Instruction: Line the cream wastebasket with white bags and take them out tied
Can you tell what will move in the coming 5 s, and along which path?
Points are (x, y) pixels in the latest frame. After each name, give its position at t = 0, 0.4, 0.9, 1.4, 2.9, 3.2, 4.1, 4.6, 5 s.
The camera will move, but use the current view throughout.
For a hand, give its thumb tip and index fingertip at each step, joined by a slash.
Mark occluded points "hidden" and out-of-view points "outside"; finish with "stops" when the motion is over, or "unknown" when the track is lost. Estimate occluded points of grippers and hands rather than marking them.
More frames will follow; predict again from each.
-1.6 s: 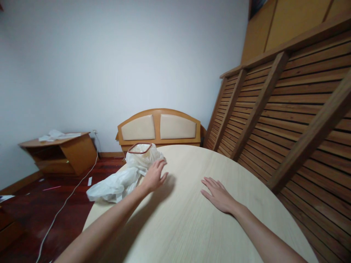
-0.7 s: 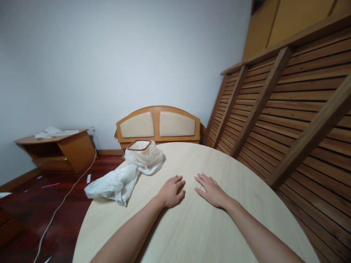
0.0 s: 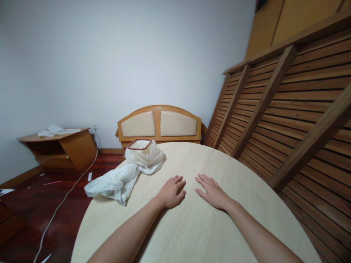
cream wastebasket: (142, 154) (142, 154) (142, 154) (149, 154) (192, 197) (192, 198) (191, 201) stops
white plastic bag: (149, 161) (149, 161) (149, 161) (155, 160) (200, 223) (199, 222) (199, 224) (203, 226) (199, 226)
brown wastebasket rim ring: (139, 145) (139, 145) (139, 145) (141, 144) (189, 172) (192, 175) (191, 177) stops
left hand: (185, 192)/(186, 183) (185, 192)/(187, 183) (179, 175)/(180, 173) (148, 148)/(147, 146) (185, 190)/(191, 189) (188, 198)/(188, 185) (187, 199)/(179, 174) (176, 185)/(179, 182) (180, 190)/(183, 191)

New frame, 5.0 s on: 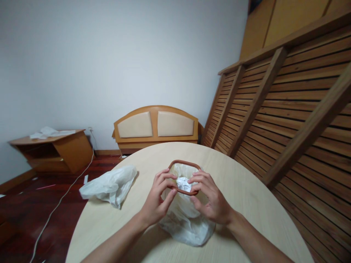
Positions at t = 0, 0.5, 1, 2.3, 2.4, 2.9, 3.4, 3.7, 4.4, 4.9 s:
left hand: (175, 189)/(178, 190) (178, 190)/(180, 191) (178, 190)/(180, 191) (176, 188)/(171, 168) (176, 189)/(171, 168) (177, 190)/(171, 167) (177, 190)/(171, 167) (177, 190)/(171, 167) (178, 190)/(169, 167) (176, 186)/(172, 170)
right hand: (192, 196)/(191, 195) (191, 195)/(193, 196) (191, 196)/(193, 195) (191, 196)/(197, 162) stops

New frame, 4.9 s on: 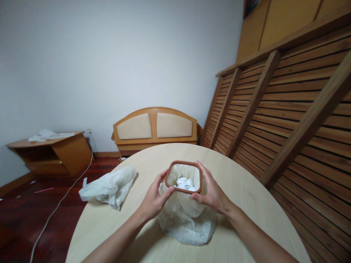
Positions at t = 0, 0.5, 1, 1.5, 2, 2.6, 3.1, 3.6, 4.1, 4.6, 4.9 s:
white plastic bag: (188, 221) (188, 220) (188, 220) (188, 220) (188, 220) (188, 221) (187, 221) (188, 222) (188, 217) (186, 213) (186, 213)
brown wastebasket rim ring: (183, 177) (185, 176) (186, 176) (185, 176) (184, 176) (184, 174) (183, 175) (186, 176) (196, 166) (219, 164) (221, 168)
left hand: (174, 186)/(171, 170) (174, 186)/(171, 171) (173, 186)/(170, 170) (173, 186)/(171, 170) (174, 186)/(170, 169) (174, 186)/(170, 168) (173, 185)/(169, 167) (174, 188)/(165, 168) (174, 190)/(173, 189) (171, 188)/(173, 186) (169, 188)/(175, 179)
right hand: (190, 196)/(197, 161) (190, 196)/(196, 162) (190, 196)/(196, 161) (190, 196)/(196, 161) (191, 195)/(196, 160) (191, 196)/(196, 160) (191, 194)/(196, 161) (193, 194)/(195, 175) (205, 181)/(205, 167) (215, 168)/(224, 171) (216, 171)/(226, 174)

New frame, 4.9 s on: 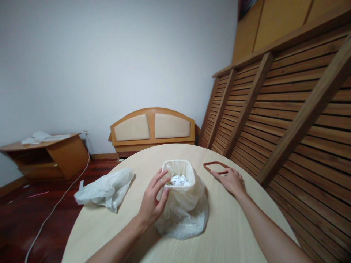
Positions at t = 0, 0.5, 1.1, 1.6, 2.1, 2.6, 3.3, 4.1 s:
cream wastebasket: (180, 193) (179, 193) (180, 193) (180, 193) (177, 189) (180, 182) (186, 176) (180, 177)
white plastic bag: (183, 214) (183, 215) (183, 214) (183, 215) (180, 207) (182, 198) (182, 187) (182, 190)
left hand: (166, 189)/(172, 180) (164, 188)/(172, 178) (164, 187)/(172, 179) (168, 188)/(172, 186) (166, 184)/(173, 176) (167, 185)/(167, 170) (172, 210)/(175, 214) (170, 213)/(175, 216)
right hand: (213, 171)/(222, 174) (213, 174)/(224, 174) (206, 179)/(217, 171) (205, 171)/(211, 164) (189, 182)/(183, 177) (191, 177)/(188, 174) (196, 173)/(193, 170) (193, 178)/(189, 165)

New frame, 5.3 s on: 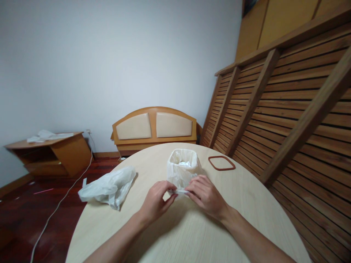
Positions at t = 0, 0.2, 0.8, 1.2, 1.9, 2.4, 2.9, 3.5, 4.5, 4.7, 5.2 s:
cream wastebasket: (183, 170) (183, 170) (183, 170) (183, 170) (183, 170) (183, 170) (181, 177) (183, 183) (184, 194) (183, 200) (186, 199)
white plastic bag: (182, 180) (183, 181) (184, 176) (183, 174) (183, 172) (182, 177) (180, 186) (178, 191) (177, 177) (176, 174) (179, 181)
left hand: (174, 193)/(175, 193) (172, 190)/(171, 190) (159, 176)/(159, 177) (157, 172)/(157, 175) (157, 173)/(160, 170) (161, 176)/(166, 173) (160, 177)/(165, 173) (171, 191)/(180, 188) (176, 196)/(183, 197) (179, 198)/(186, 199) (180, 204)/(187, 206)
right hand: (186, 192)/(185, 192) (193, 185)/(188, 186) (212, 173)/(206, 166) (212, 168)/(210, 168) (206, 172)/(202, 162) (200, 177)/(191, 167) (201, 183)/(189, 177) (189, 190)/(182, 189) (189, 191)/(182, 185) (189, 193)/(178, 185) (194, 185)/(184, 182)

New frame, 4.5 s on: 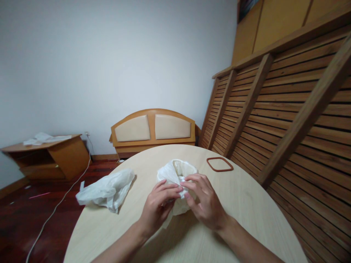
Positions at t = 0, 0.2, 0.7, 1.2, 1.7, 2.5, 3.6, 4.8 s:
cream wastebasket: (181, 196) (181, 202) (184, 200) (189, 196) (187, 200) (181, 197) stops
white plastic bag: (174, 178) (174, 176) (177, 182) (187, 188) (184, 190) (177, 187) (178, 182) (181, 185)
left hand: (174, 198)/(180, 198) (177, 200)/(184, 200) (178, 205)/(184, 207) (168, 194)/(176, 195) (161, 186)/(169, 186) (164, 183)/(166, 183) (163, 182)/(166, 182) (160, 180)/(162, 182)
right hand: (187, 192)/(180, 186) (186, 194)/(176, 186) (191, 186)/(181, 183) (206, 168)/(196, 165) (201, 171)/(195, 166) (176, 204)/(185, 201) (199, 183)/(192, 182) (200, 188)/(201, 178)

